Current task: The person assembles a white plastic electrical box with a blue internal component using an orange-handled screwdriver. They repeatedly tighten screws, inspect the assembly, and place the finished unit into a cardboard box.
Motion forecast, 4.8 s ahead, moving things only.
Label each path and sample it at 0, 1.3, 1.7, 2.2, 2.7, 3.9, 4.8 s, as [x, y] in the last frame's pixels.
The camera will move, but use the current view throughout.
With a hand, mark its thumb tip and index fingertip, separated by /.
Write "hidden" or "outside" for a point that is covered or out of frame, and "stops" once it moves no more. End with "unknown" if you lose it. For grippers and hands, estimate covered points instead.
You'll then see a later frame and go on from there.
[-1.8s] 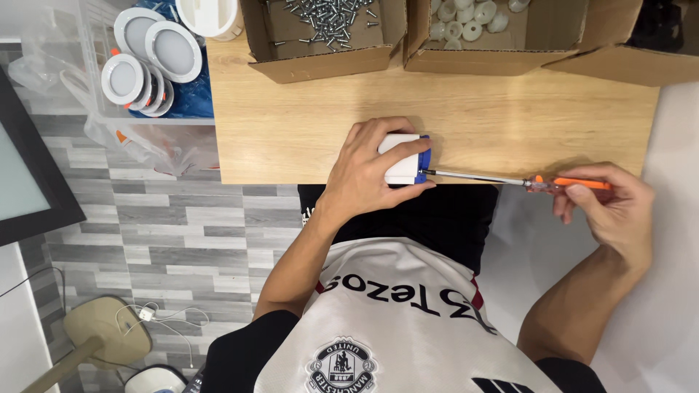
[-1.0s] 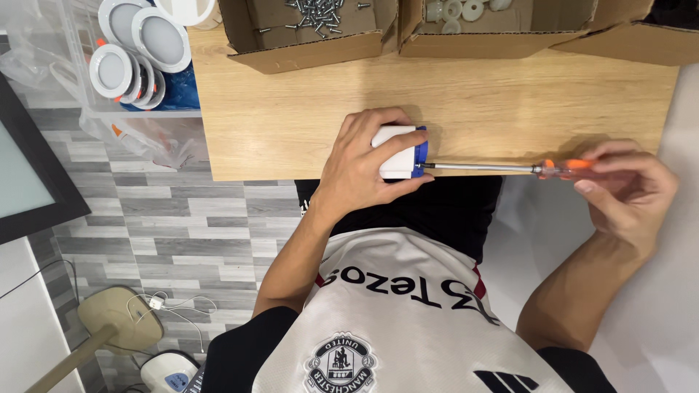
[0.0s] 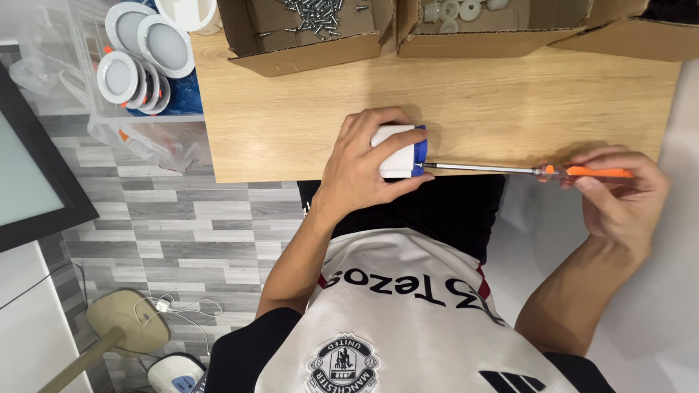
orange-handled screwdriver: [535, 170] [525, 113] [485, 98] [474, 94] stops
white plastic electrical box: [395, 152] [397, 162] [401, 154] [409, 141] [371, 135] [359, 113] [359, 113]
blue socket with flip lid and black back: [419, 152] [426, 162] [426, 156] [433, 140] [441, 132] [459, 149] [458, 149]
left hand: [435, 173]/[424, 134] [336, 26]/[344, 10] [428, 157]/[424, 117] [408, 117]/[429, 112] [420, 147]/[413, 118] [407, 121]/[404, 116] outside
right hand: [578, 179]/[591, 166] [552, 141]/[585, 123] [514, 120]/[531, 108] [422, 167]/[433, 112] [430, 158]/[452, 105] [442, 174]/[471, 124] [442, 174]/[465, 124]

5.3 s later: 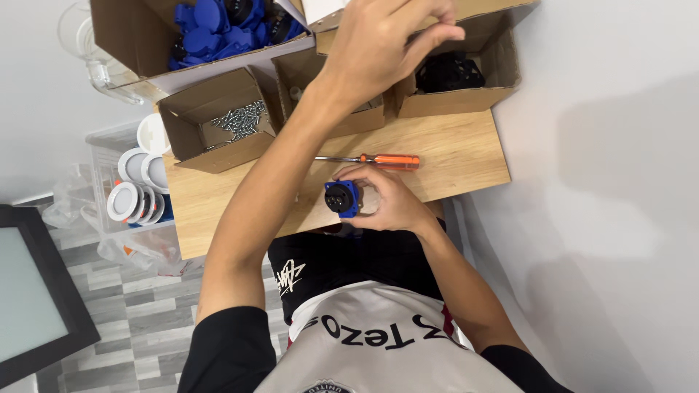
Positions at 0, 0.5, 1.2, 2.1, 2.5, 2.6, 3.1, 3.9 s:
orange-handled screwdriver: [358, 159] [358, 159] [358, 159] [377, 226] [363, 289] [360, 291] [365, 285] [353, 300]
blue socket with flip lid and black back: [342, 198] [363, 213] [311, 273] [259, 268] [281, 242] [286, 242] [297, 233] [293, 244]
left hand: [461, 23]/[436, 28] [347, 194]/[341, 176] [286, 258]/[316, 243] [234, 255]/[262, 231] [260, 232]/[282, 209] [265, 228]/[285, 207] [281, 222]/[296, 204] [281, 231]/[293, 221]
right hand: [341, 219]/[339, 182] [351, 242]/[352, 191] [319, 305]/[300, 255] [390, 239]/[377, 222] [371, 299]/[363, 277] [368, 300]/[361, 278] [370, 293]/[364, 274] [366, 304]/[355, 281]

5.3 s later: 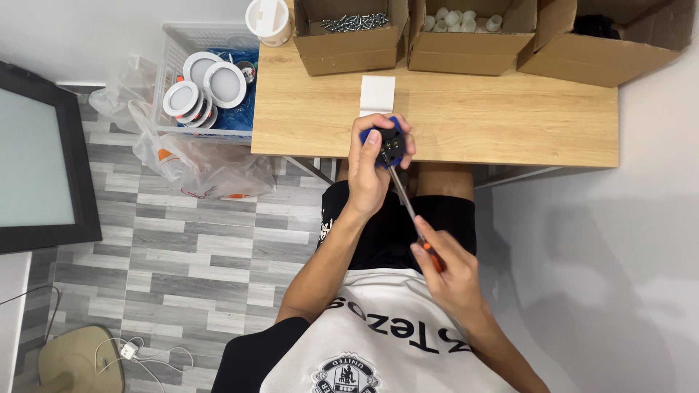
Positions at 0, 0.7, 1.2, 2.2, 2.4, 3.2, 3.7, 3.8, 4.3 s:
orange-handled screwdriver: [418, 227] [423, 214] [484, 141] [461, 95] [466, 71] stops
blue socket with flip lid and black back: [387, 143] [357, 116] [270, 51] outside outside outside outside outside outside
left hand: [374, 132]/[389, 126] [340, 104]/[354, 98] [253, 69]/[244, 9] outside outside outside outside outside outside
right hand: [421, 244]/[419, 218] [426, 231]/[427, 203] [486, 157]/[490, 143] [482, 119]/[481, 88] [568, 83]/outside outside outside outside outside

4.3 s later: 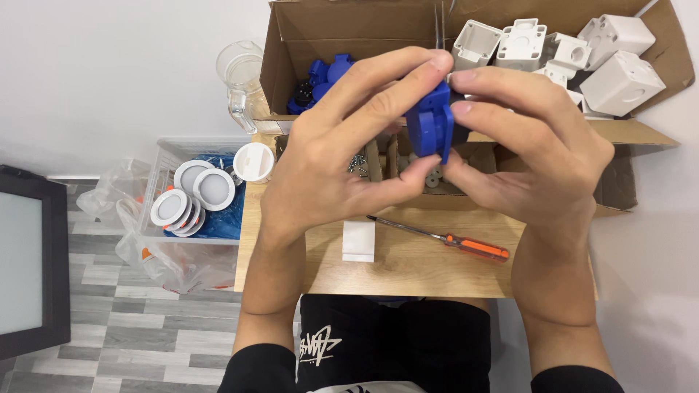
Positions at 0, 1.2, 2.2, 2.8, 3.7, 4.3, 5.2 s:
blue socket with flip lid and black back: [436, 122] [408, 129] [404, 116] [436, 101] [439, 101] [438, 103] [342, 78]
left hand: [432, 142]/[437, 67] [361, 71]/[398, 107] [429, 132]/[421, 55] [439, 154]/[415, 42] [430, 133]/[434, 82] [439, 143]/[428, 49] [360, 60]/[360, 29]
right hand: [441, 120]/[463, 105] [435, 156]/[429, 105] [437, 145]/[433, 79] [430, 124]/[456, 84] [448, 128]/[460, 51] [428, 127]/[440, 112] [355, 270]/[333, 231]

